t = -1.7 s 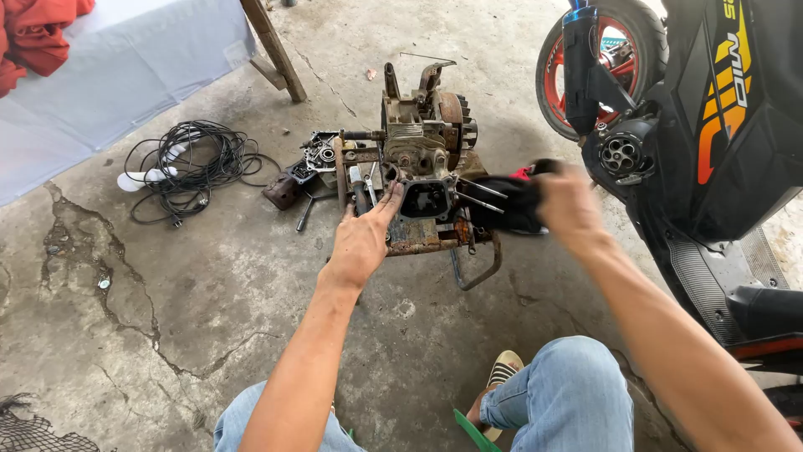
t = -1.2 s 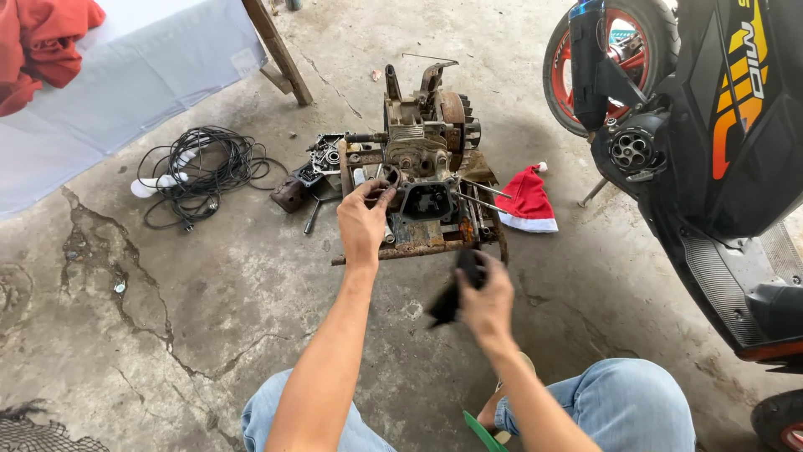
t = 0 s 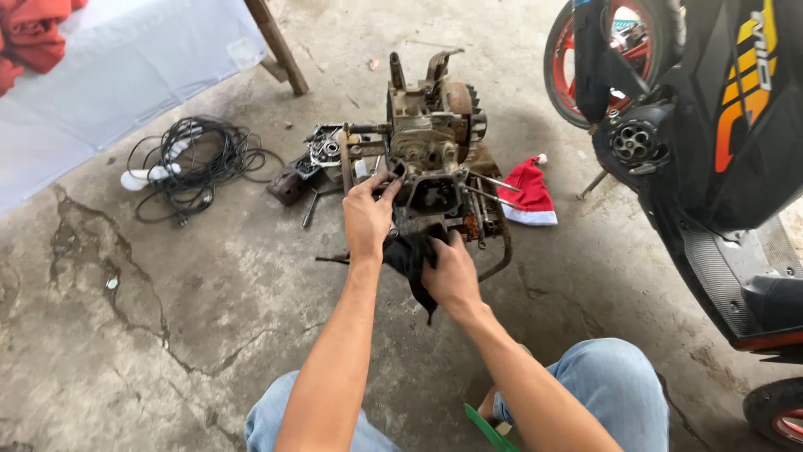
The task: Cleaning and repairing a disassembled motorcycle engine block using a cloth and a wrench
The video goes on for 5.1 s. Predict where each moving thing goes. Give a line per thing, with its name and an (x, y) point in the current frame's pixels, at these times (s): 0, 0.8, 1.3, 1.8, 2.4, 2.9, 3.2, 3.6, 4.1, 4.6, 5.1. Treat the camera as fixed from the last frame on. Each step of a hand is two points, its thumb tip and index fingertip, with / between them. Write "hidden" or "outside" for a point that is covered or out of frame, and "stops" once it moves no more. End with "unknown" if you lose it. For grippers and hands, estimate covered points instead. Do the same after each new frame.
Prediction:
black cloth: (412, 257) (533, 208) (589, 194) (605, 182) (621, 159) (558, 171) (543, 166) (548, 155) (552, 166) (533, 161) (488, 179)
left hand: (394, 183)/(394, 178) (408, 205)/(389, 182) (371, 204)/(354, 189) (393, 188)/(381, 174) (399, 181)/(398, 175) (391, 186)/(389, 180) (384, 189)/(381, 182) (393, 184)/(391, 182) (398, 197)/(394, 191) (418, 184)/(415, 180) (408, 170)/(400, 162)
right hand: (422, 262)/(426, 242) (532, 187)/(529, 191) (636, 180)/(610, 176) (628, 187)/(601, 177) (621, 189)/(602, 176) (612, 186)/(592, 171) (603, 175)/(587, 169) (579, 160)/(571, 157) (589, 170)/(581, 168) (553, 137)/(554, 132) (467, 214)/(482, 180)

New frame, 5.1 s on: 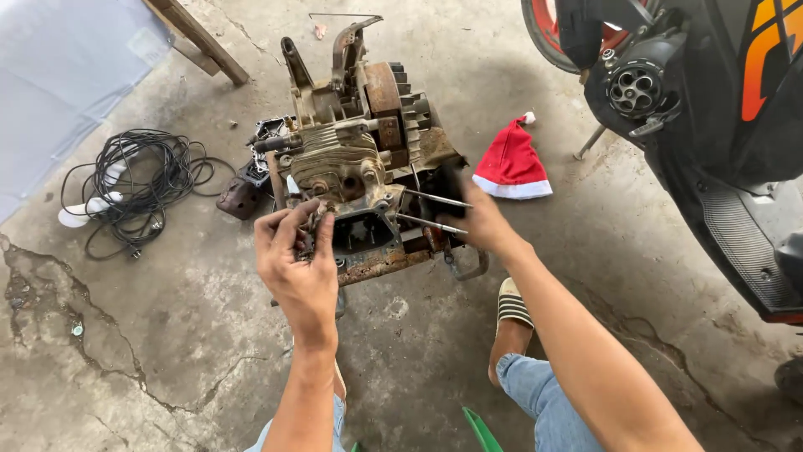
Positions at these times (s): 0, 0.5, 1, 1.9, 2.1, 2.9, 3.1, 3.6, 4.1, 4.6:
black cloth: (439, 201) (430, 196) (422, 197) (429, 174) stops
silver offset ring wrench: hidden hidden hidden (465, 233) (465, 233) (465, 231) (463, 233) (541, 190) (388, 149) (335, 94)
left hand: (330, 212)/(318, 203) (362, 218)/(347, 207) (360, 219)/(347, 208) (359, 226)/(348, 216) (359, 222)/(348, 212) (359, 230)/(348, 220) (360, 229)/(351, 218) (373, 232)/(357, 212) (322, 163)/(290, 137) (294, 236)/(275, 219)
right hand: (436, 222)/(449, 177) (435, 221)/(421, 200) (421, 237)/(428, 161) (479, 162)/(481, 158) (462, 232)/(476, 233) (451, 236)/(456, 237) (447, 240)/(446, 246) (578, 184)/(569, 205) (444, 158)/(431, 176) (399, 86)/(396, 112)

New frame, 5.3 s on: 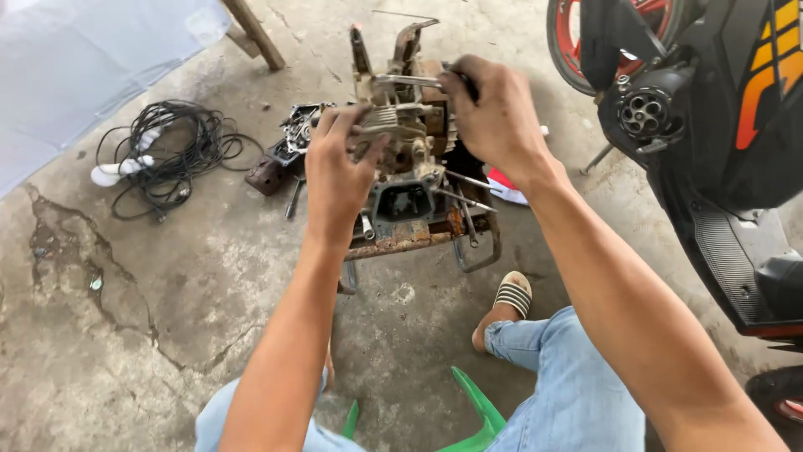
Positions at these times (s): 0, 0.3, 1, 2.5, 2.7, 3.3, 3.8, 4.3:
silver offset ring wrench: (427, 82) (417, 50) (418, 52) (393, 4) (366, 29) (400, 7) (408, 1) (363, 52)
left hand: (386, 138)/(372, 107) (406, 77)/(411, 72) (404, 84)/(403, 74) (376, 92)/(379, 84) (352, 83)/(357, 78) (330, 55)/(325, 46) (339, 57)/(336, 51) (369, 72)/(362, 49)
right hand: (443, 81)/(444, 85) (433, 48)/(438, 70) (440, 56)/(433, 42) outside (414, 31)/(411, 22) (401, 62)/(418, 70) (402, 51)/(418, 68) (385, 97)/(407, 97)

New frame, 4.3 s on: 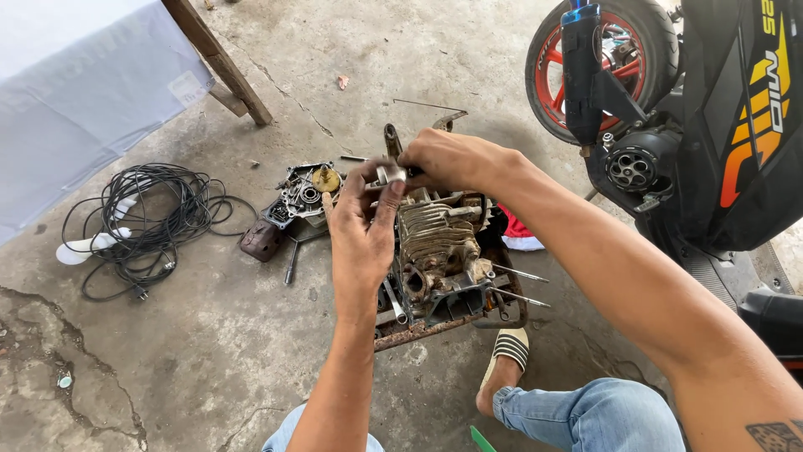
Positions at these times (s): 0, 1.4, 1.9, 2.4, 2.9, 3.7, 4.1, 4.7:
silver offset ring wrench: (401, 173) (408, 187) (404, 143) (407, 150) (422, 156) (401, 151) (405, 148) (405, 138)
left hand: (402, 185)/(389, 158) (407, 192)/(409, 179) (401, 124)/(399, 115) (395, 127)/(407, 133) (428, 127)/(451, 164) (377, 119)/(409, 160) (388, 106)/(415, 149) (393, 96)/(424, 131)
right hand: (403, 190)/(423, 186) (442, 171)/(426, 166) (437, 167)/(427, 166) (422, 109)/(449, 116) (416, 117)/(425, 124) (424, 129)/(422, 127) stops

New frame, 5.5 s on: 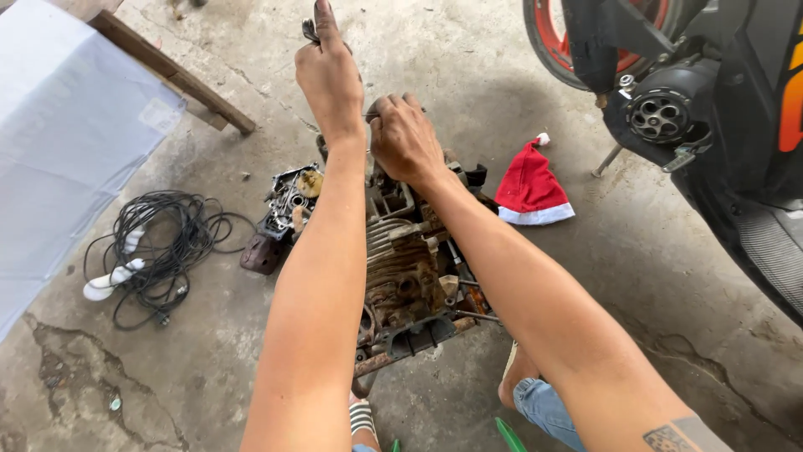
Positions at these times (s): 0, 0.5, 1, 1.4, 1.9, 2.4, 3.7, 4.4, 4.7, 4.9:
silver offset ring wrench: (320, 44) (333, 93) (297, 201) (299, 198) (314, 191) (313, 104) (292, 187) (309, 186) stops
left hand: (322, 11)/(349, 72) (310, 34)/(360, 49) (234, 212)/(301, 213) (241, 201)/(306, 214) (294, 181)/(322, 201) (272, 75)/(330, 100) (208, 188)/(270, 207) (221, 194)/(285, 214) (225, 184)/(286, 205) (225, 180)/(282, 205)
right hand: (383, 117)/(380, 128) (376, 123)/(388, 113) (371, 120)/(377, 126) stops

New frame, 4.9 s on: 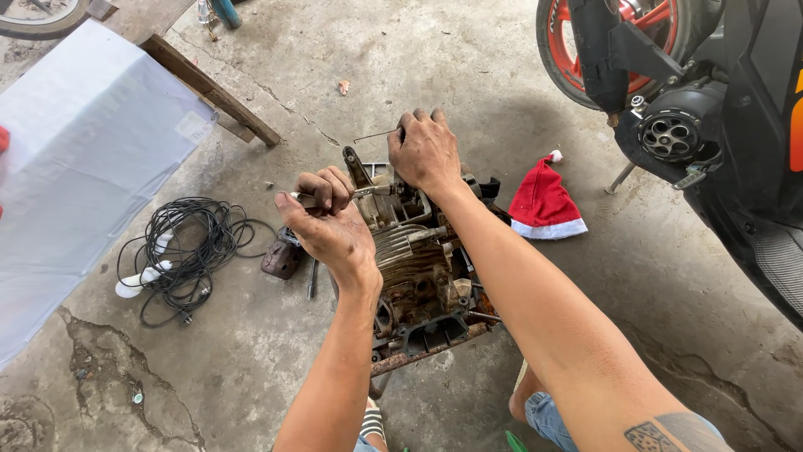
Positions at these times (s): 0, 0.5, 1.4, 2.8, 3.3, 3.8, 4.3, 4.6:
silver offset ring wrench: (344, 193) (330, 191) (334, 148) (376, 195) (312, 197) (409, 218) (521, 265) (520, 282)
left hand: (275, 187)/(322, 212) (259, 196)/(311, 194) (364, 167)/(339, 168) (403, 195)/(402, 191) (340, 164)/(345, 171) (449, 187)/(423, 122) (359, 217)/(355, 205) (368, 204)/(364, 194)
right hand: (399, 135)/(405, 138) (399, 136)/(405, 139) (403, 134)/(410, 136) (408, 126)/(405, 125) (410, 117)/(408, 111) (460, 221)/(446, 205) (519, 262)/(522, 259) (512, 279)/(518, 284)

